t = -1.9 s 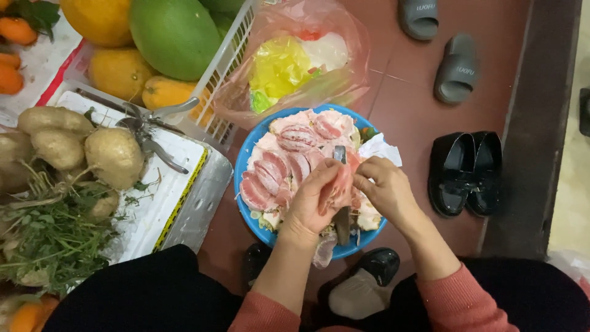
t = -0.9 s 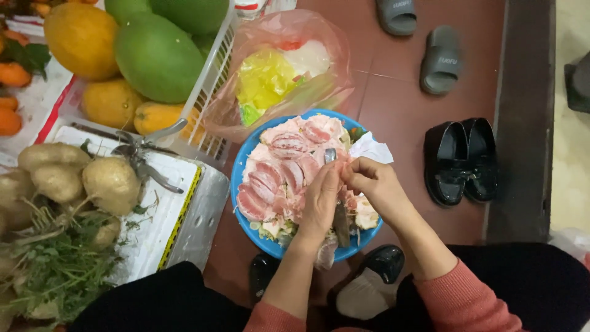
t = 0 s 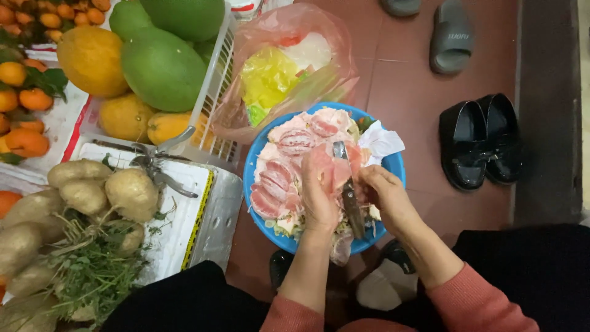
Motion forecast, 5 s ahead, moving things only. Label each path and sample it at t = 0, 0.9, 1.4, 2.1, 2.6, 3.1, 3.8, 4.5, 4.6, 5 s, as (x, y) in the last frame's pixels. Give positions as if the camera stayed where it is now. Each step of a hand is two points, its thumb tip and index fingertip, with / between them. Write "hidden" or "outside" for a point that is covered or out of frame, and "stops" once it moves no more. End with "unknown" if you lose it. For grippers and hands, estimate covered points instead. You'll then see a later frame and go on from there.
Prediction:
pink pomelo segment: (330, 170) (326, 173) (334, 168) (334, 168) (318, 177) (335, 162) (354, 173) (360, 179) stops
left hand: (309, 157)/(322, 152) (307, 154)/(299, 157) (318, 164)/(318, 155) (332, 158)/(319, 146) (298, 155)/(312, 154) (332, 162)/(318, 151) (348, 168)/(344, 151) (354, 170)/(353, 155) (356, 170)/(357, 154) (360, 169)/(364, 150)
right hand: (364, 172)/(356, 180) (343, 203)/(341, 199) (348, 203)/(349, 200) (345, 187)/(350, 155) (381, 149)/(380, 148) (350, 174)/(352, 143) (359, 174)/(364, 152) (370, 163)/(368, 153) (372, 164)/(370, 157) (372, 171)/(369, 167)

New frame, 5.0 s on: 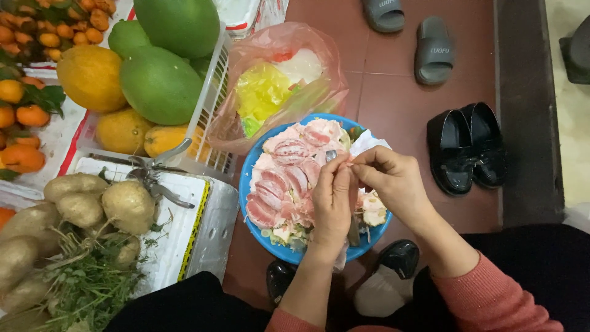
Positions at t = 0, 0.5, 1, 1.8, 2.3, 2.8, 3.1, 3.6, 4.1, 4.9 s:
pink pomelo segment: (349, 180) (346, 181) (347, 183) (339, 189) (317, 176) (313, 172) (326, 168) (338, 173) (341, 177) (345, 181)
left hand: (344, 169)/(347, 151) (332, 163)/(343, 151) (333, 168)/(345, 160) (302, 163)/(323, 163) (296, 159)/(309, 157) (287, 155)/(313, 156) (306, 162)/(324, 155) (339, 171)/(334, 157) (334, 174)/(333, 160) (337, 177)/(341, 163)
right hand: (357, 171)/(354, 167) (349, 179)/(350, 158) (349, 174)/(351, 171) (361, 177)/(363, 176) (330, 198)/(334, 193) (345, 207)/(336, 172) (326, 183)/(338, 170) (345, 175)/(346, 170) (350, 176)/(349, 172) (352, 175)/(353, 170)

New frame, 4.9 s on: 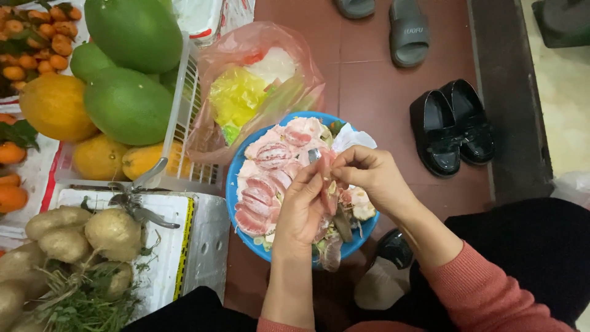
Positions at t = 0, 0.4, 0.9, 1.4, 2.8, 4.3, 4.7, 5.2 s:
pink pomelo segment: (328, 179) (323, 173) (319, 172) (313, 170) (300, 173) (315, 162) (324, 160) (326, 164)
left hand: (320, 176)/(323, 161) (318, 172)/(314, 157) (314, 173)/(307, 157) (305, 171)/(299, 156) (290, 169)/(287, 153) (310, 165)/(296, 150) (328, 171)/(307, 145) (331, 176)/(324, 160)
right hand: (334, 173)/(334, 167) (332, 176)/(336, 170) (327, 183)/(327, 172) (322, 192)/(324, 184) (332, 189)/(331, 186) (349, 169)/(353, 167) (329, 172)/(330, 138) (328, 173)/(328, 153)

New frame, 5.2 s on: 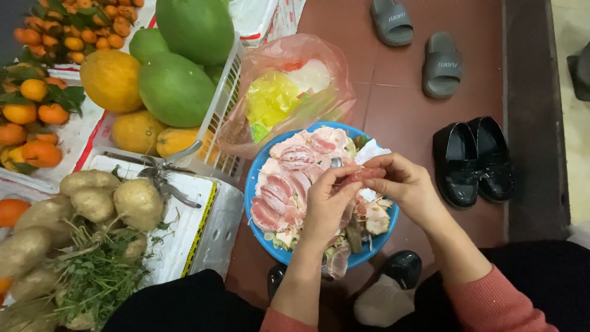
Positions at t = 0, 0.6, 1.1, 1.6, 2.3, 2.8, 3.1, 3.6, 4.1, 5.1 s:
pink pomelo segment: (360, 175) (345, 189) (356, 197) (354, 201) (352, 201) (340, 196) (341, 192) (325, 188) (319, 186) (327, 190)
small piece of pink pomelo flesh: hidden hidden hidden hidden (379, 188) (437, 173) (425, 176) hidden hidden hidden
left hand: (364, 188)/(359, 171) (350, 183)/(350, 178) (361, 198)/(362, 187) (368, 203)/(369, 193) (369, 203)/(373, 192) (349, 189)/(352, 181) (344, 183)/(345, 175) (315, 173)/(320, 174) (307, 167)/(322, 175) (323, 174)/(329, 173)
right hand: (360, 184)/(364, 164) (367, 201)/(359, 176) (376, 176)/(367, 176) (376, 185)/(370, 180) (387, 183)/(382, 177) (457, 168)/(439, 157) (438, 183)/(428, 153) (485, 229)/(443, 290) (456, 263)/(443, 249) (327, 186)/(338, 189)

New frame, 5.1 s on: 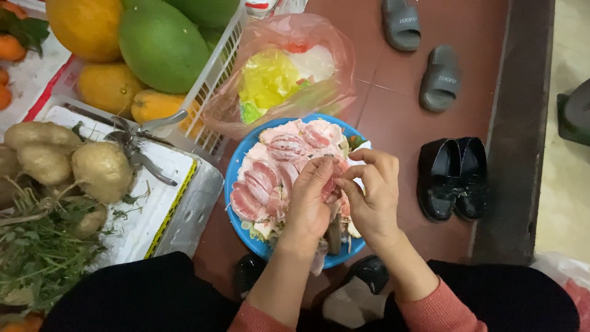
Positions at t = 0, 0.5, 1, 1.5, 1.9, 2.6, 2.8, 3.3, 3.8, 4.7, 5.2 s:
knife with wooden handle: (334, 214) (334, 214) (333, 191) (340, 173) (336, 167) (331, 199) (330, 198) (330, 199) (334, 200) (334, 189) (342, 179)
pink pomelo segment: (330, 180) (302, 167) (297, 166) (298, 169) (296, 164) (297, 158) (298, 156) (301, 159) (305, 158) (309, 165) (321, 171)
left hand: (327, 162)/(331, 162) (291, 144)/(303, 148) (286, 145)/(300, 154) (283, 143)/(297, 153) (282, 143)/(297, 153) (283, 149)/(296, 151) (282, 146)/(296, 147) (281, 148)/(294, 148) (287, 145)/(296, 153) (309, 164)/(307, 151) (323, 164)/(330, 152)
right hand: (333, 176)/(344, 181) (336, 228)/(342, 197) (347, 215)/(349, 194) (354, 202)/(369, 170) (339, 212)/(350, 173) (350, 234)/(353, 205) (350, 235)/(353, 206) (346, 235)/(357, 203) (352, 239)/(357, 207) (348, 228)/(356, 195) (356, 219)/(370, 174)

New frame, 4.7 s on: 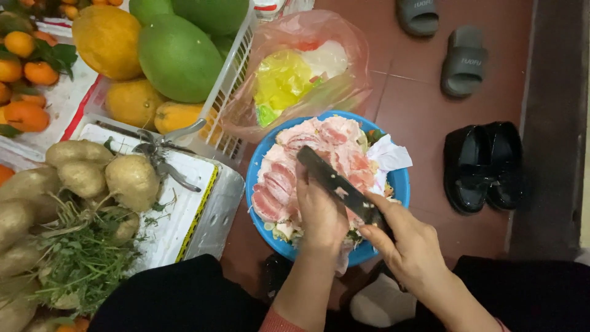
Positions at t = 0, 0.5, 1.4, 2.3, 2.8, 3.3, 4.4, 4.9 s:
knife with wooden handle: (347, 192) (354, 181) (362, 164) (354, 206) stops
pink pomelo segment: (321, 170) (332, 174) (359, 188) (336, 174) (355, 167) (357, 170) hidden hidden
left hand: (321, 169)/(318, 156) (333, 168)/(340, 155) (356, 175)/(360, 171) (331, 164)/(329, 152) (364, 173)/(342, 141) (353, 167)/(338, 141) (307, 160)/(304, 137) (299, 163)/(296, 142)
right hand: (364, 231)/(371, 197) (371, 221)/(383, 174) (377, 208)/(377, 169) (380, 199)/(383, 197) (376, 189)/(379, 163) (376, 186)/(376, 176) (447, 256)/(455, 244) unknown

